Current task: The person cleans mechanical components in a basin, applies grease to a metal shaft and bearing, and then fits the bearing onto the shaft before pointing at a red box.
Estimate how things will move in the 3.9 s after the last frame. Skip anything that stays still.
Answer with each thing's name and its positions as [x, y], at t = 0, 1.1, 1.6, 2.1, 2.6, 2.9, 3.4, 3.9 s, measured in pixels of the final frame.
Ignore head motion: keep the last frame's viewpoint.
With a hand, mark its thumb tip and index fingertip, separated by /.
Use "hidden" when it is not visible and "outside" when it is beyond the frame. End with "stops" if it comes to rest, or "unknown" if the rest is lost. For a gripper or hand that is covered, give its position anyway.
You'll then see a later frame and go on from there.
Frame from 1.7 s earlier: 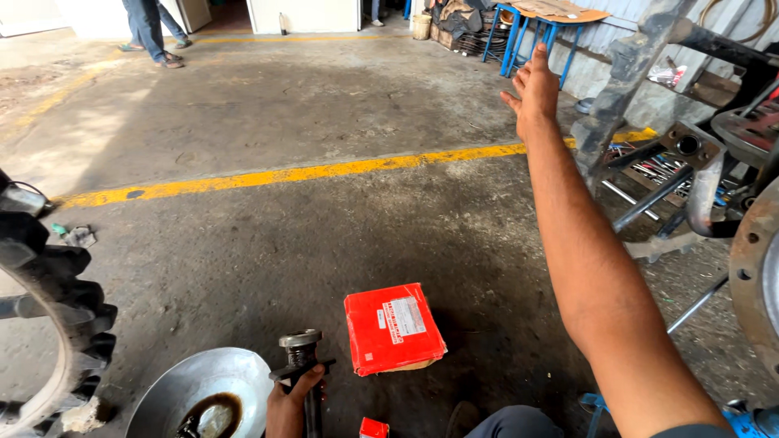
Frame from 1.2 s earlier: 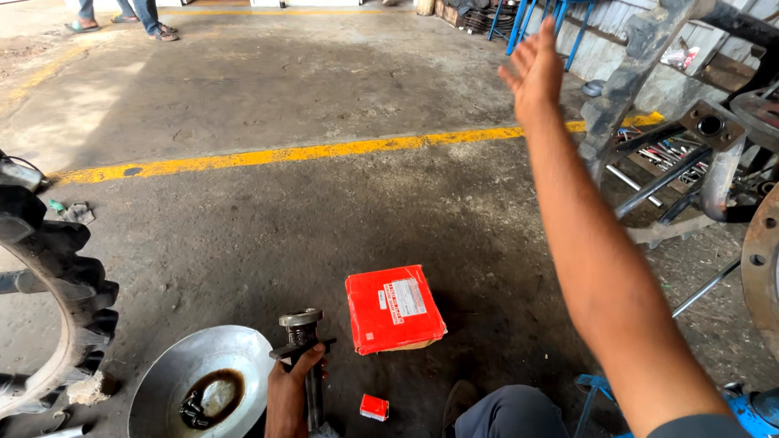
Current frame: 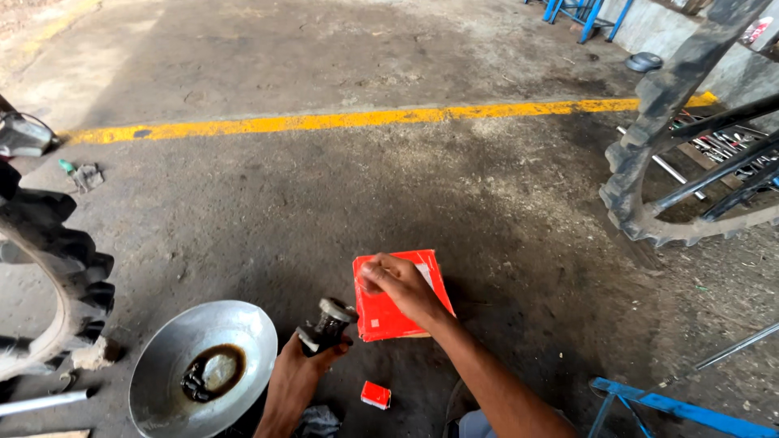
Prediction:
flanged metal shaft with round bearing: [324, 331] [345, 352] [338, 348] [337, 350] [334, 343] stops
left hand: [342, 346]/[337, 338] [346, 373]/[330, 343] [344, 369]/[325, 343] [343, 368]/[322, 345] stops
right hand: [366, 270]/[361, 281] [363, 313]/[377, 346] [364, 307]/[375, 343] [360, 309]/[358, 335] [361, 296]/[350, 324] [367, 296]/[359, 316] [364, 318]/[348, 309] [359, 333]/[344, 309]

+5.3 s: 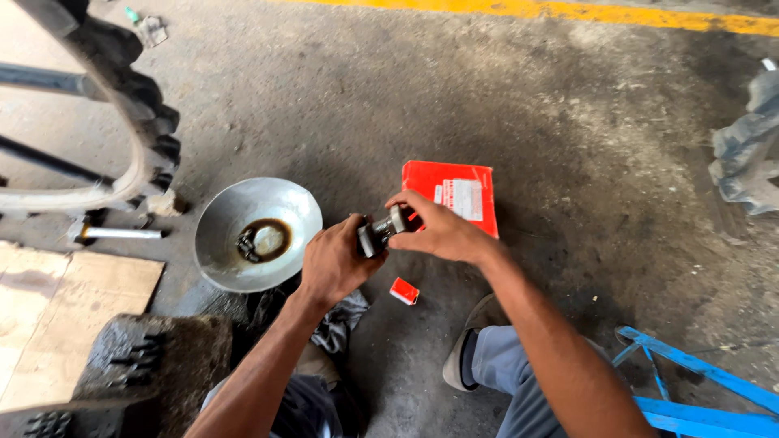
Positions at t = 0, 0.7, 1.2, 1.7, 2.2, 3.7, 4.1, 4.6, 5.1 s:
left hand: [382, 254]/[367, 225] [384, 255]/[363, 233] [383, 257]/[362, 234] [383, 258]/[361, 237] [383, 258]/[362, 241] [386, 256]/[364, 229] [386, 257]/[364, 235] [385, 251]/[365, 226] [391, 259]/[384, 249]
right hand: [392, 246]/[388, 207] [392, 244]/[387, 204] [393, 246]/[389, 209] [391, 246]/[388, 209] [391, 246]/[389, 211] [385, 236]/[389, 202] [384, 237]/[388, 203] [378, 220]/[388, 212] [387, 231]/[379, 202]

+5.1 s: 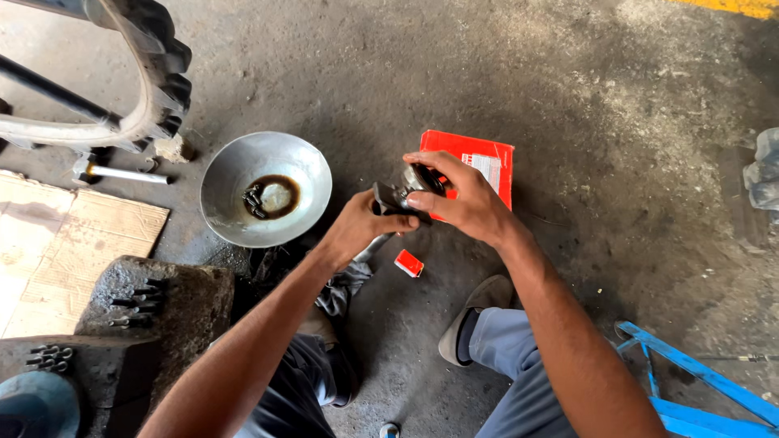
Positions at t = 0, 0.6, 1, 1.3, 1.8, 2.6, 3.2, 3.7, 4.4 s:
left hand: [415, 225]/[408, 213] [408, 219]/[394, 203] [410, 217]/[394, 199] [407, 215]/[392, 195] [407, 212]/[393, 193] [401, 210]/[387, 192] [406, 218]/[385, 193] [401, 213]/[386, 179] [400, 213]/[385, 175]
right hand: [417, 195]/[410, 163] [457, 153]/[452, 173] [429, 171]/[422, 158] [424, 180]/[412, 165] [426, 184]/[411, 165] [419, 182]/[411, 164] [425, 195]/[418, 173] [439, 171]/[437, 197] [431, 186]/[423, 162]

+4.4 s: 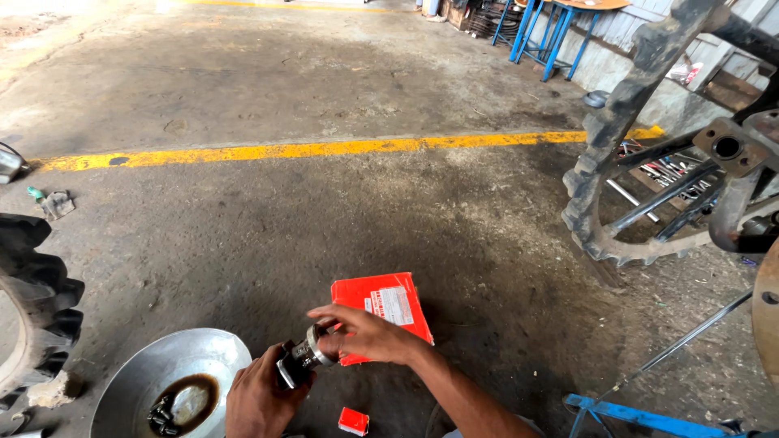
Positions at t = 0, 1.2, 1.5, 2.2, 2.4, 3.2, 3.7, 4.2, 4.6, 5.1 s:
flanged metal shaft with round bearing: [303, 358] [333, 337] [333, 341] [337, 341] [337, 339] [347, 325] [343, 327] [336, 335] [344, 335] [343, 330]
left hand: [310, 376]/[288, 345] [336, 378]/[308, 333] [356, 367]/[321, 325] [310, 342]/[293, 321] [338, 357]/[314, 325] [341, 382]/[339, 363] [328, 353]/[305, 322] [337, 357]/[319, 327] [327, 368]/[328, 382] [301, 362]/[296, 336]
right hand: [324, 344]/[316, 323] [314, 340]/[320, 305] [319, 333]/[325, 299] [325, 339]/[329, 307] [325, 339]/[331, 307] [339, 313]/[347, 287] [334, 321]/[338, 290] [326, 334]/[331, 303] [333, 325]/[340, 298] [329, 337]/[336, 305]

